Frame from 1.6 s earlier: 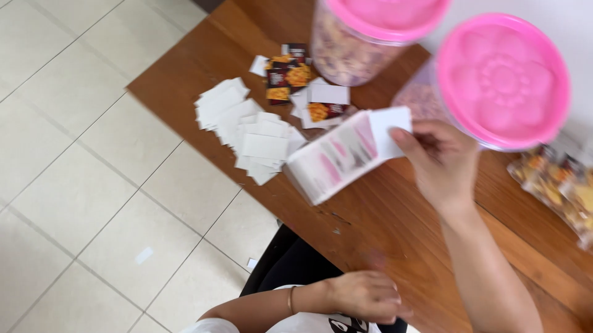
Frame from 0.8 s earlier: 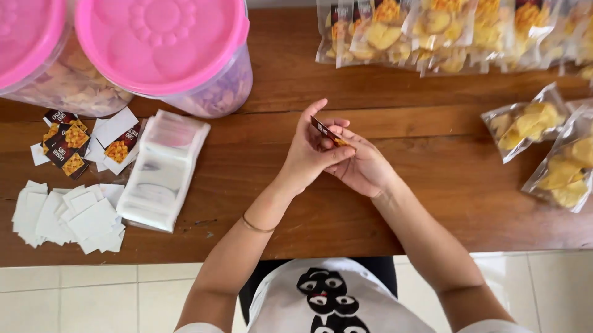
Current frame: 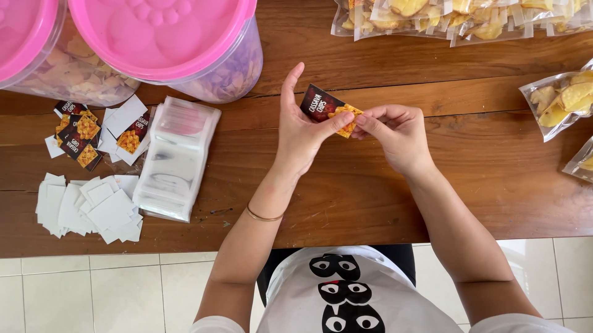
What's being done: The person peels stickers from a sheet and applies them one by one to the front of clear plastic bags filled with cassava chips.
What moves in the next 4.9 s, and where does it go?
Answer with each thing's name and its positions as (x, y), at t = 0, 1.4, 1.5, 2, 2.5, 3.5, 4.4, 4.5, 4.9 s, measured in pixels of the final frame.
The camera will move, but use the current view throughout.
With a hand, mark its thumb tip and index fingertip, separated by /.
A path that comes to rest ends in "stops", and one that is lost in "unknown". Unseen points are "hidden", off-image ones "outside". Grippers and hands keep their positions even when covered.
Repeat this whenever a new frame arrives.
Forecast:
cassava chips sticker: (331, 111) (330, 115) (330, 117) (331, 120) (331, 119) (335, 122) stops
left hand: (352, 119)/(306, 69) (351, 140)/(335, 82) (350, 139)/(335, 82) (351, 145)/(341, 87) (350, 144)/(340, 87) (350, 143)/(340, 88) (357, 147)/(343, 90) (358, 147)/(344, 90) (354, 145)/(351, 93)
right hand: (358, 117)/(358, 118) (357, 142)/(356, 139) (356, 142)/(355, 140) (358, 146)/(355, 144) (356, 147)/(355, 145) (354, 145)/(351, 146) (355, 139)/(354, 143) (356, 141)/(356, 145) (361, 146)/(357, 146)

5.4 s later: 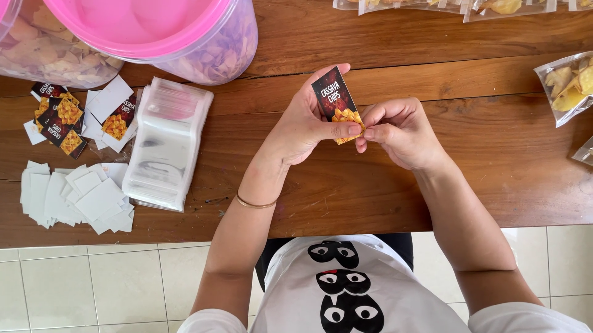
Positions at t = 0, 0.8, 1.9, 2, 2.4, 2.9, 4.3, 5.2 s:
cassava chips sticker: (338, 105) (357, 114) (396, 81) (397, 75) (384, 72) (389, 50) (169, 248) outside
white sticker backing paper: hidden hidden hidden hidden (382, 115) (383, 85) (88, 187) (88, 187)
left hand: (359, 134)/(349, 70) (365, 135)/(368, 89) (370, 108)/(372, 94) (372, 112)/(373, 97) (357, 102)/(358, 102) (348, 98)/(347, 94) (159, 270)/(161, 263) (548, 125)/(535, 121)
right hand: (363, 135)/(366, 135) (369, 143)/(371, 144) (383, 105)/(388, 111) (381, 105)/(387, 111) (396, 115)/(396, 115) (396, 90)/(398, 89) (178, 175)/(171, 170) outside

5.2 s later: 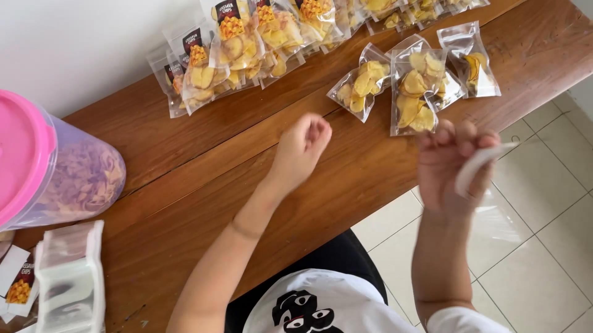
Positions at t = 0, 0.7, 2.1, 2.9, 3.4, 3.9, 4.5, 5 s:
cassava chips sticker: (480, 165) (425, 128) (167, 178) (157, 176) (153, 175) (153, 176) (170, 179) (168, 181)
clear bag of cassava chips: (361, 84) (344, 109) (145, 158) (141, 161) (144, 161) (141, 163) (161, 160) (163, 161)
left hand: (331, 132)/(328, 131) (344, 145)/(324, 108) (196, 208)/(160, 164) (186, 201)/(158, 164) (183, 198)/(158, 165) (181, 197)/(156, 164) (190, 207)/(169, 169) (186, 209)/(169, 170)
right hand: (485, 160)/(478, 147) (437, 125)/(435, 131) (174, 157)/(191, 163) (163, 158)/(180, 164) (159, 157)/(174, 162) (159, 159)/(168, 132) (164, 185)/(165, 147) (166, 163)/(180, 158)

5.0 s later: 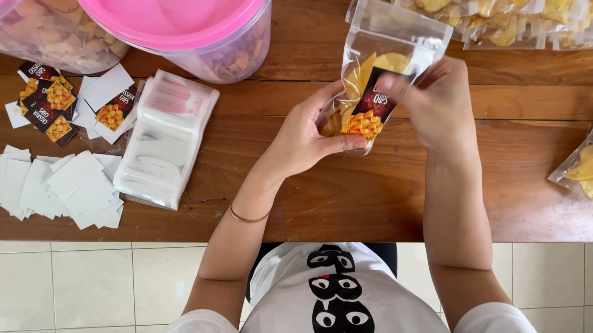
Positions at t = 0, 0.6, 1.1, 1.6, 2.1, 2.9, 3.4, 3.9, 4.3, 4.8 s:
cassava chips sticker: (373, 105) (374, 97) (373, 103) (379, 107) (427, 118) outside outside hidden hidden hidden
clear bag of cassava chips: (382, 78) (378, 78) (376, 80) (372, 90) (417, 106) outside outside hidden hidden hidden
left hand: (366, 146)/(358, 88) (372, 145)/(359, 86) (378, 157)/(367, 94) (384, 157)/(369, 101) (439, 135)/(426, 118) outside outside (386, 240)/(385, 234) (309, 281)/(308, 272) (312, 261)/(310, 267)
right hand: (378, 81)/(384, 82) (366, 126)/(371, 77) (366, 111)/(392, 30) (384, 83)/(381, 87) (467, 110)/(430, 122) outside outside (458, 110)/(453, 123) (138, 134)/(135, 137) (124, 107)/(100, 87)

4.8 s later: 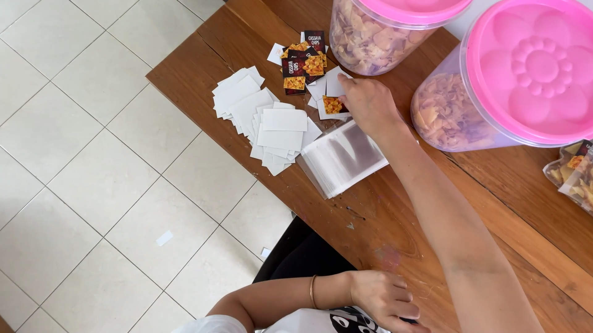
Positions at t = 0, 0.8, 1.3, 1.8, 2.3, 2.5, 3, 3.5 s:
cassava chips sticker: (337, 82) (350, 77) (364, 71) (364, 87) (412, 144) (424, 150) (456, 205) (454, 220)
cassava chips sticker: (336, 105) (358, 104) (342, 105) (345, 119) (378, 178) (393, 204) (431, 234) (437, 251)
left hand: (424, 322)/(428, 327) (386, 237)/(386, 233) (331, 107)/(338, 118) (355, 109)/(349, 99) (414, 187)/(409, 176) (430, 209)/(426, 199) (468, 260)/(470, 244) (469, 276)/(487, 251)
right hand: (343, 99)/(342, 76) (357, 83)/(355, 77) (366, 78)/(367, 80) (362, 105)/(368, 93) (426, 189)/(435, 172) (454, 205)/(452, 189) (511, 281)/(501, 243) (542, 300)/(511, 256)

